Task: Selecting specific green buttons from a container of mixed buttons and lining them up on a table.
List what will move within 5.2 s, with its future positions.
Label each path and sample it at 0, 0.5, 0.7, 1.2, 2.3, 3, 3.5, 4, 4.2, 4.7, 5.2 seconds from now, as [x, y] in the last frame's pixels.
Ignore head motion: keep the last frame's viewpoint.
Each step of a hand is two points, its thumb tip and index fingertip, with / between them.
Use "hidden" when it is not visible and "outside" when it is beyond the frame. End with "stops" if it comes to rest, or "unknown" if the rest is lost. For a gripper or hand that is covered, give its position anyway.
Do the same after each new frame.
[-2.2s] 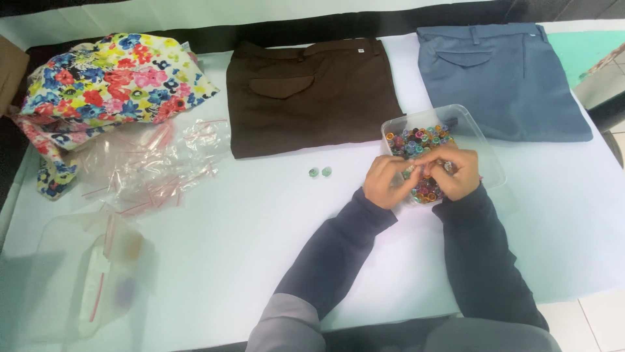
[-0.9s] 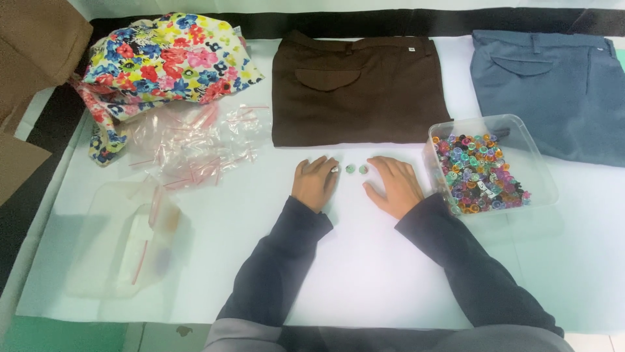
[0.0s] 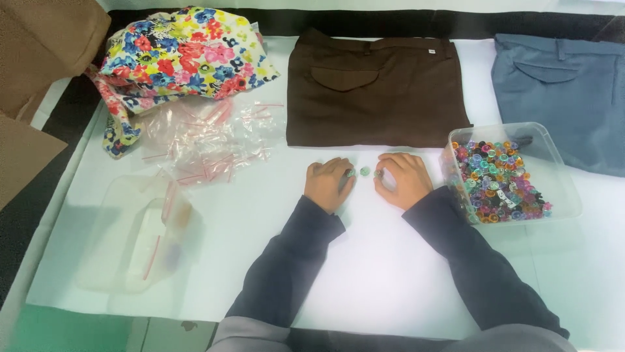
left hand: [353, 178]/[351, 168] [355, 179]/[351, 167] [355, 180]/[351, 164] [370, 186]/[368, 162] [490, 192]/[479, 173] [492, 180]/[483, 175] [496, 184]/[488, 176] [491, 182]/[494, 169] [490, 181]/[497, 171] [504, 194]/[510, 162] [528, 206]/[518, 177]
right hand: [375, 180]/[378, 171] [374, 182]/[378, 170] [373, 181]/[378, 164] [383, 189]/[385, 170] [493, 182]/[494, 166] [522, 189]/[500, 161] [515, 181]/[510, 165] [514, 180]/[510, 175] [521, 181]/[521, 156] [527, 184]/[534, 153] [524, 175]/[539, 156]

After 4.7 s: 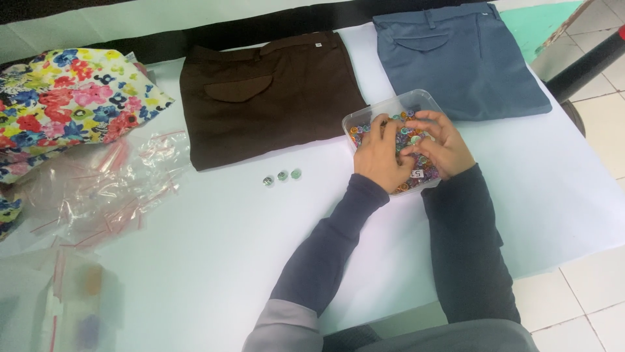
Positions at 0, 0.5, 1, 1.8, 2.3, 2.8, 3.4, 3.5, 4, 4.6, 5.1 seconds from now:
green button: hidden [408, 138] [351, 179] hidden hidden [255, 185] stops
left hand: [404, 159]/[400, 128] [421, 165]/[408, 141] [349, 176]/[355, 170] [271, 198]/[268, 201] [248, 178]/[243, 183] [248, 180]/[246, 181] [253, 187]/[252, 183] [253, 187]/[251, 183] [253, 187]/[249, 184] [248, 186]/[242, 177] [315, 210]/[307, 192]
right hand: [420, 145]/[418, 115] [413, 138]/[420, 117] [356, 173]/[350, 175] [295, 205]/[287, 186] [295, 184]/[296, 166] [297, 184]/[298, 168] [297, 184]/[297, 168] [297, 184]/[297, 168] [297, 184]/[297, 169] [297, 185]/[297, 166] [313, 195]/[309, 190]

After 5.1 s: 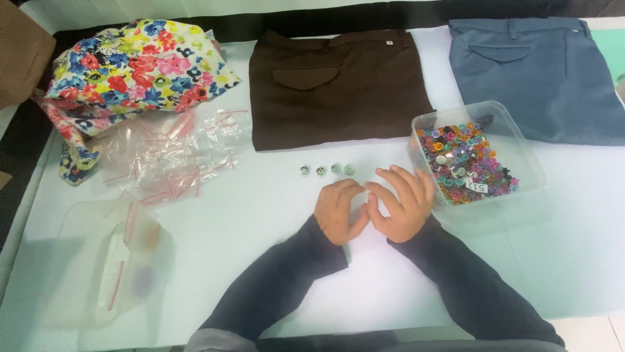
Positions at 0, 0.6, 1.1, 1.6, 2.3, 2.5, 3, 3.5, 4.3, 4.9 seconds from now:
green button: hidden hidden hidden hidden hidden hidden hidden hidden [410, 165] [367, 178]
left hand: [367, 207]/[364, 188] [447, 175]/[438, 174] [460, 191]/[438, 161] [445, 169]/[434, 165] [452, 167]/[441, 161] [451, 164]/[442, 160] [452, 162]/[445, 148] [453, 152]/[445, 156] [406, 164]/[410, 164] [346, 181]/[340, 167]
right hand: [370, 192]/[367, 186] [452, 149]/[454, 141] [472, 141]/[459, 143] [467, 154]/[456, 144] [467, 152]/[463, 134] [464, 153]/[460, 136] [462, 154]/[465, 129] [456, 153]/[457, 135] [414, 162]/[410, 162] [367, 178]/[367, 173]

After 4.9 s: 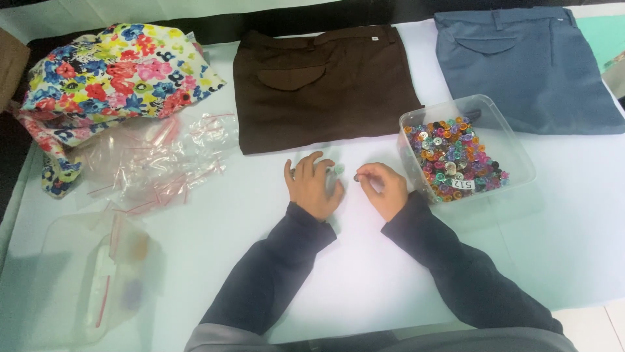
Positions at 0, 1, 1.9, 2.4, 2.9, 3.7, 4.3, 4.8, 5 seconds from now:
left hand: [337, 181]/[330, 167] [339, 175]/[332, 168] [370, 199]/[364, 183] [452, 187]/[449, 173] [446, 184]/[435, 161] [452, 157]/[441, 151] [449, 158]/[449, 147] stops
right hand: [358, 177]/[358, 172] [356, 165]/[354, 163] [358, 190]/[351, 186] [453, 156]/[443, 139] [444, 166]/[436, 147] [465, 156]/[449, 134] [463, 150]/[459, 132] [466, 141]/[461, 136] [468, 141]/[462, 131]

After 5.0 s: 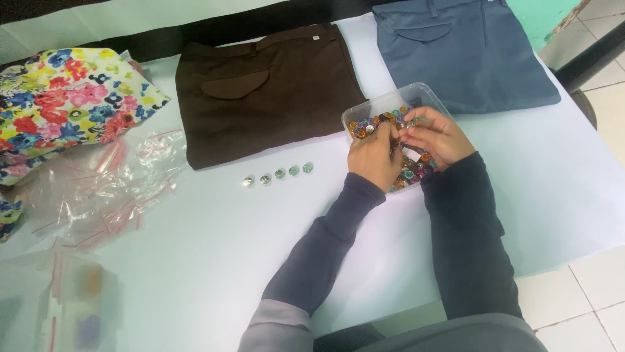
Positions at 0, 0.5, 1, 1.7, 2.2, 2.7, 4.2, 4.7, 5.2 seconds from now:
green button: hidden hidden hidden hidden hidden hidden [401, 132] [368, 150] [335, 185]
left hand: [397, 150]/[394, 140] [399, 148]/[394, 142] [403, 161]/[397, 121] [399, 164]/[386, 151] [402, 138]/[391, 139] [401, 135]/[389, 141] [397, 141]/[393, 137] [369, 150]/[366, 150] [329, 184]/[330, 187]
right hand: [408, 129]/[402, 120] [407, 116]/[400, 123] [407, 116]/[404, 109] [399, 123]/[404, 135] [409, 122]/[402, 123] [412, 126]/[403, 114] [410, 127]/[404, 115] [374, 146]/[369, 148] [342, 184]/[335, 183]

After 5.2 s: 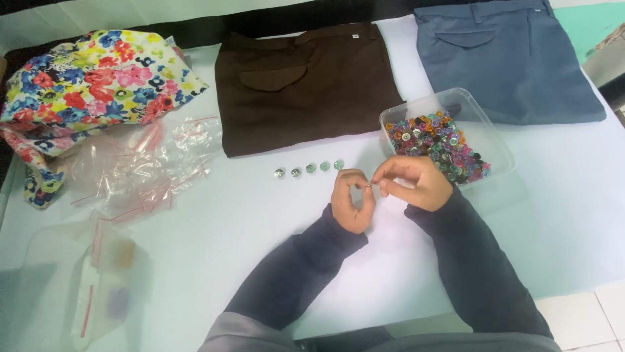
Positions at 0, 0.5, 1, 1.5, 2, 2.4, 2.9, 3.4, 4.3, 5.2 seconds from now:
green button: [371, 184] [336, 189] [325, 187] [328, 184] [324, 185] stops
left hand: [364, 183]/[365, 186] [333, 190]/[332, 186] [326, 188]/[323, 188] [324, 187]/[323, 185] [325, 190]/[323, 183] [325, 189]/[320, 182] [326, 190]/[318, 182] [329, 190]/[322, 175] [434, 174]/[436, 157] [430, 182]/[418, 160]
right hand: [379, 183]/[372, 182] [334, 195]/[338, 180] [333, 199]/[328, 188] [335, 201]/[328, 186] [336, 203]/[327, 187] [337, 204]/[329, 188] [336, 205]/[327, 187] [345, 192]/[340, 173] [439, 144]/[444, 118] [427, 178]/[418, 142]

